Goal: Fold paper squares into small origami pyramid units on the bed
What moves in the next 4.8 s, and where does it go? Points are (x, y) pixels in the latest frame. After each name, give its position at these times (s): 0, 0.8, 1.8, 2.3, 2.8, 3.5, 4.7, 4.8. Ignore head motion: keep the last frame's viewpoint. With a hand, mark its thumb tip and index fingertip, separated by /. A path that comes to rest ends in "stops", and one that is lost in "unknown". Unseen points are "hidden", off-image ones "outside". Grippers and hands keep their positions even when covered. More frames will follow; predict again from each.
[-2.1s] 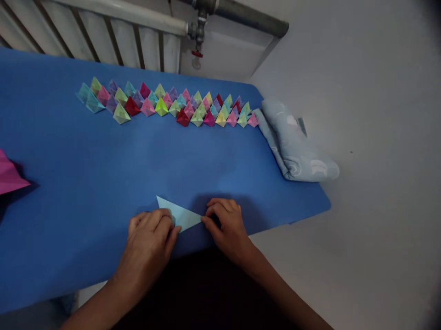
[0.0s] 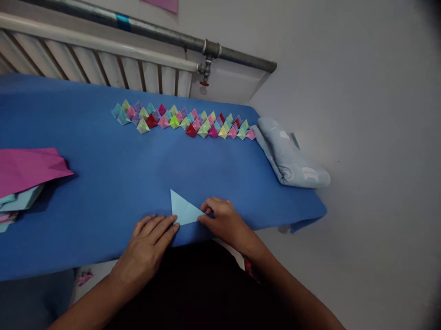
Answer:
light blue origami paper: (184, 210) (189, 194) (181, 210) (184, 209) (198, 219) (191, 219) (186, 228) (186, 234)
left hand: (161, 235)/(179, 224) (177, 202)/(178, 204) (170, 206)/(170, 211) (170, 208)/(170, 213) (184, 216)/(180, 222) (188, 199)/(184, 212) (182, 208)/(177, 217) (184, 212)/(181, 221)
right hand: (203, 215)/(201, 214) (200, 211)/(203, 215) (191, 196)/(189, 187) (194, 196)/(192, 184) (190, 215)/(187, 203) (193, 211)/(182, 210) (208, 204)/(196, 197) (195, 211)/(187, 209)

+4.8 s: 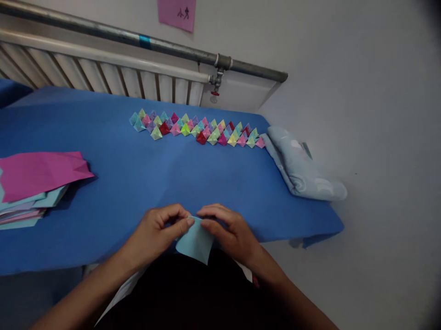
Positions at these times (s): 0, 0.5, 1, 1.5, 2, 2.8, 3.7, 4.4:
light blue origami paper: (196, 241) (191, 247) (196, 225) (195, 222) (196, 219) (195, 215) (192, 213) (189, 213)
left hand: (195, 219)/(191, 228) (194, 219)/(184, 234) (194, 224)/(189, 210) (187, 212)/(183, 204) (184, 229)/(193, 213) (190, 212)/(189, 214) (182, 217)/(185, 216) (177, 226)/(186, 221)
right hand: (205, 219)/(197, 216) (194, 225)/(194, 234) (201, 209)/(202, 219) (205, 212)/(202, 208) (204, 212)/(203, 200) (199, 218)/(198, 211) (197, 212)/(191, 215) (200, 215)/(192, 212)

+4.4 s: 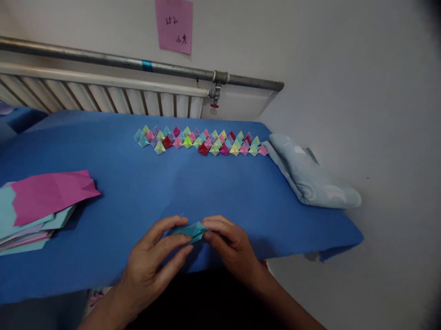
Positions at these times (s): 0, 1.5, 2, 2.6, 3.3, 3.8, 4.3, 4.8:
light blue origami paper: (193, 232) (202, 239) (191, 242) (193, 244) (195, 240) (193, 237) stops
left hand: (182, 246)/(191, 240) (192, 247)/(199, 239) (182, 250)/(190, 245) (180, 248)/(191, 245) (175, 241)/(181, 240) (175, 234)/(177, 234) (178, 229)/(179, 232) (186, 234)/(186, 234)
right hand: (205, 233)/(196, 230) (211, 238)/(202, 235) (208, 248)/(194, 242) (206, 252)/(190, 247) (203, 249)/(201, 234) (209, 236)/(205, 237) (205, 234)/(203, 236) (192, 235)/(192, 242)

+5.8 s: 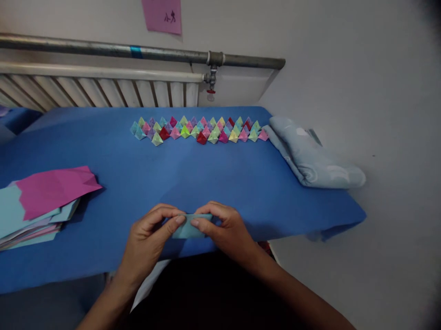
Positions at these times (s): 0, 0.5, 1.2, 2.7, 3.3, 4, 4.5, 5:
light blue origami paper: (189, 226) (189, 226) (193, 234) (195, 217) (199, 215) (198, 212) (197, 205) (197, 200)
left hand: (182, 217)/(184, 218) (176, 215)/(173, 217) (186, 216)/(191, 210) (196, 218)/(198, 219) (193, 214)/(184, 229) (197, 222)/(189, 236) (202, 220)/(202, 212) (205, 213)/(206, 211)
right hand: (193, 220)/(193, 225) (200, 216)/(197, 226) (198, 224)/(200, 233) (203, 210)/(203, 220) (203, 204)/(209, 215) (204, 202)/(209, 212) (205, 197)/(206, 205) (204, 193)/(205, 201)

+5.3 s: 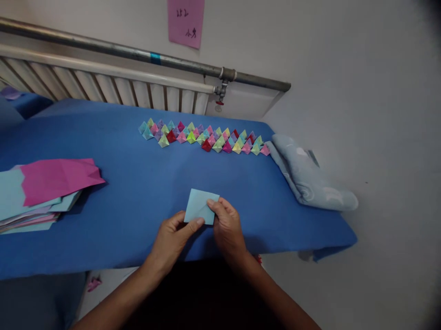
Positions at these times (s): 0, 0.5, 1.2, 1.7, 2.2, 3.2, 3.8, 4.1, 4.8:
light blue origami paper: (201, 207) (194, 223) (200, 218) (195, 225) (191, 223) (201, 235) (203, 234) (200, 220) (200, 218)
left hand: (202, 216)/(203, 214) (189, 208)/(186, 217) (198, 223)/(191, 235) (181, 214)/(185, 230) (182, 216)/(177, 229) (196, 225)/(190, 238) (197, 222)/(191, 233) (194, 213)/(188, 223) (188, 217)/(197, 221)
right hand: (207, 200)/(206, 206) (199, 211)/(202, 218) (205, 208)/(208, 217) (210, 231)/(201, 230) (216, 228)/(206, 222) (200, 214)/(201, 222) (204, 209)/(203, 219) (199, 201)/(200, 208) (211, 228)/(201, 223)

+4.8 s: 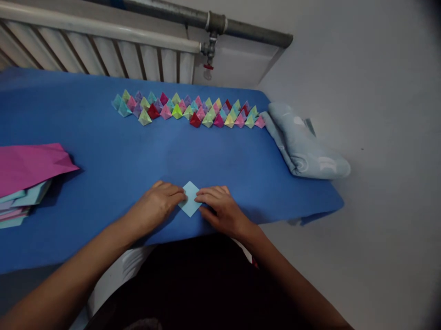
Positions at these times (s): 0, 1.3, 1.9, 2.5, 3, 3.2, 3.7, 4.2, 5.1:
left hand: (178, 199)/(188, 201) (181, 201)/(184, 200) (180, 199)/(181, 199) (179, 194)/(179, 197) (179, 192)/(176, 196) (180, 191)/(176, 195) (179, 190)/(175, 194) (179, 190)/(174, 195) (178, 196)/(193, 194)
right hand: (203, 207)/(192, 203) (199, 207)/(195, 202) (201, 199)/(198, 202) (202, 195)/(200, 199) (203, 195)/(202, 198) (202, 193)/(203, 198) (202, 193)/(204, 198) (201, 192)/(205, 198) (203, 208)/(197, 197)

